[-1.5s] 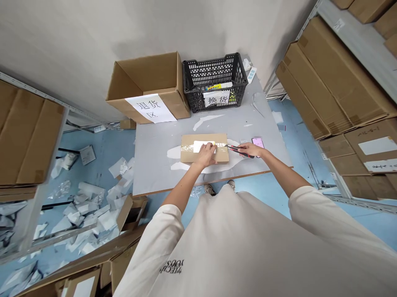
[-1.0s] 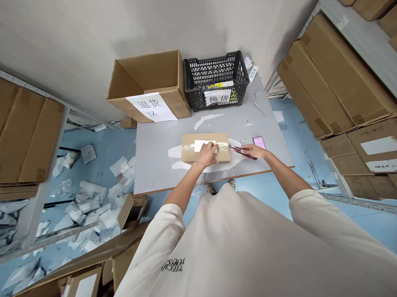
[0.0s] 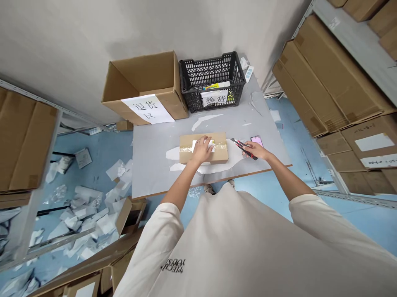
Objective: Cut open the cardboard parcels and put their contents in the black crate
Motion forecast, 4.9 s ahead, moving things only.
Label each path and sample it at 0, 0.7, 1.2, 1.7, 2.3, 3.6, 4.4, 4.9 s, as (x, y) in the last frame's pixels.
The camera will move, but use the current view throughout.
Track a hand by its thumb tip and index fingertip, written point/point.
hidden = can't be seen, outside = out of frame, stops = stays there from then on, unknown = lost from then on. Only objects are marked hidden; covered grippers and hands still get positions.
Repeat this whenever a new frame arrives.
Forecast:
small brown cardboard parcel: (203, 148) (203, 148) (203, 148) (203, 148) (204, 148) (213, 152) (213, 151) (216, 156)
red and black utility knife: (244, 148) (237, 149) (237, 148) (239, 138) (235, 143) (242, 139) (243, 148) (244, 140)
left hand: (211, 147)/(212, 138) (211, 145)/(210, 134) (211, 145)/(209, 133) (209, 144)/(208, 134) (199, 158)/(188, 143) (196, 144)/(191, 141) (197, 166)/(191, 159) (193, 157)/(189, 156)
right hand: (240, 147)/(241, 148) (237, 152)/(233, 146) (238, 150)/(234, 145) (241, 142)/(240, 134) (233, 147)/(234, 143) (239, 138)/(240, 139) (241, 148)/(242, 149) (242, 140)/(243, 141)

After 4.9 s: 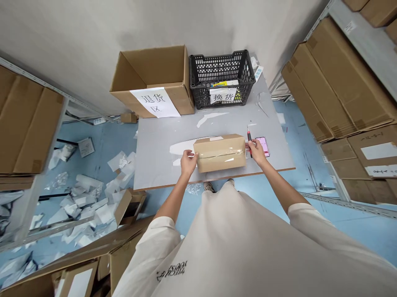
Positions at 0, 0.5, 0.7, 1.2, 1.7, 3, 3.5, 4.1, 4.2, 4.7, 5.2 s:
small brown cardboard parcel: (220, 153) (218, 140) stops
red and black utility knife: (249, 139) (238, 129) (224, 137) (210, 139) (210, 139) (246, 134) (259, 135) (250, 136) (249, 136) (250, 140) (257, 142)
left hand: (197, 153)/(193, 152) (207, 157)/(206, 146) (208, 157)/(206, 146) (207, 157)/(207, 147) (206, 157)/(207, 147) (205, 154)/(205, 146) (218, 152)/(219, 142) (227, 154)/(228, 139) (227, 155)/(228, 139) (227, 154)/(227, 140) (224, 140)/(224, 131)
right hand: (247, 139)/(248, 141) (240, 131)/(237, 132) (225, 137)/(224, 138) (211, 140)/(209, 139) (211, 140)/(209, 139) (246, 136)/(247, 137) (263, 136)/(262, 138) (252, 137)/(251, 139) (250, 137)/(249, 138) (250, 142)/(249, 143) (257, 140)/(256, 142)

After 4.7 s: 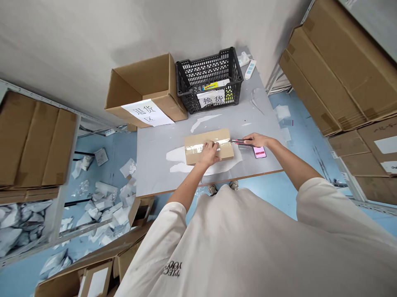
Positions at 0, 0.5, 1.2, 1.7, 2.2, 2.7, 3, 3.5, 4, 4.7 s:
red and black utility knife: (242, 143) (247, 145) (241, 144) (242, 141) (250, 129) (222, 131) (221, 132) (221, 151) (231, 139) (229, 146)
left hand: (219, 159)/(219, 144) (214, 145)/(215, 136) (212, 141)/(211, 133) (212, 142)/(211, 133) (212, 142)/(212, 133) (206, 159)/(204, 151) (198, 159)/(199, 153) (197, 147)/(196, 139) (218, 152)/(209, 140) (203, 167)/(211, 149)
right hand: (241, 145)/(241, 146) (247, 144)/(248, 145) (241, 147)/(239, 143) (243, 144)/(241, 140) (251, 132)/(251, 126) (224, 135)/(223, 131) (222, 136)/(223, 134) (221, 154)/(222, 152) (227, 140)/(232, 140) (226, 144)/(228, 146)

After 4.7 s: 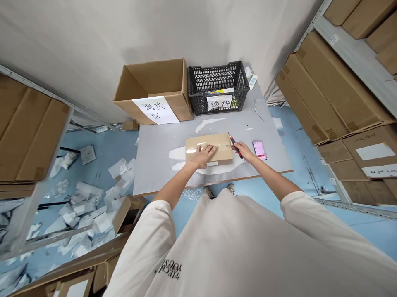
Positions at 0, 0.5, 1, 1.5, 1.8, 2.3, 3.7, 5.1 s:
red and black utility knife: (236, 146) (244, 151) (240, 146) (246, 149) (249, 152) (241, 152) (248, 150) (244, 157)
left hand: (209, 165)/(218, 148) (223, 164)/(223, 148) (221, 165)/(222, 151) (221, 165)/(222, 151) (220, 150)/(219, 139) (216, 149)/(217, 137) (195, 159)/(192, 151) (186, 162)/(190, 162)
right hand: (233, 143)/(234, 146) (242, 148)/(243, 151) (238, 147)/(237, 145) unknown

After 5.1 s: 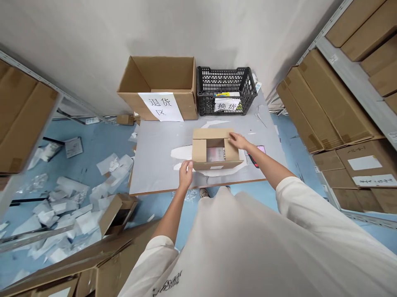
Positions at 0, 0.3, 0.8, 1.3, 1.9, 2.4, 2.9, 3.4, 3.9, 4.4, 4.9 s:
thin book with white and pink cover: (216, 154) (216, 154) (216, 154) (216, 154) (216, 154) (219, 156) (220, 157) (215, 159) (220, 142) (262, 116) (245, 144)
translucent white foam wrap: (215, 154) (215, 154) (215, 154) (215, 154) (215, 154) (210, 158) (211, 160) (207, 159) (218, 140) (278, 112) (255, 146)
left hand: (192, 162)/(195, 163) (195, 175)/(198, 168) (196, 173)/(205, 159) (196, 174)/(190, 155) (201, 166)/(201, 142) (203, 166)/(202, 141) (202, 166)/(201, 142) (202, 167)/(201, 141) (198, 167)/(199, 142) (194, 168)/(198, 143) (201, 163)/(194, 145)
right hand: (227, 140)/(228, 134) (220, 146)/(225, 137) (225, 146)/(227, 134) unknown

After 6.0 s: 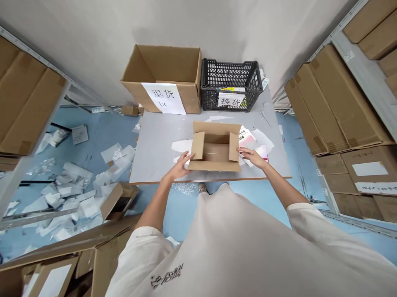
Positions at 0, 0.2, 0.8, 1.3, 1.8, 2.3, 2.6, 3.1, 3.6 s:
small brown cardboard parcel: (216, 148) (215, 148) (192, 128) (170, 132) (166, 127) stops
thin book with white and pink cover: (247, 141) (247, 141) (247, 141) (247, 141) (247, 141) (243, 143) (243, 142) (245, 142) (238, 143)
translucent white foam wrap: (258, 145) (258, 145) (258, 145) (258, 145) (258, 145) (253, 146) (251, 147) (239, 158) (229, 157)
left hand: (192, 169)/(193, 155) (194, 156)/(193, 151) (170, 144)/(166, 135) (152, 148)/(145, 142) (172, 140)/(153, 127) (228, 158)/(229, 150) (236, 163)/(236, 156) (232, 161)/(230, 163) (221, 158)/(218, 156)
right hand: (240, 153)/(236, 150) (241, 149)/(235, 150) (215, 137)/(216, 128) (190, 133)/(190, 128) (226, 139)/(225, 137) (249, 157)/(249, 151) (244, 160)/(243, 154) (243, 157)/(238, 155) (244, 151)/(246, 147)

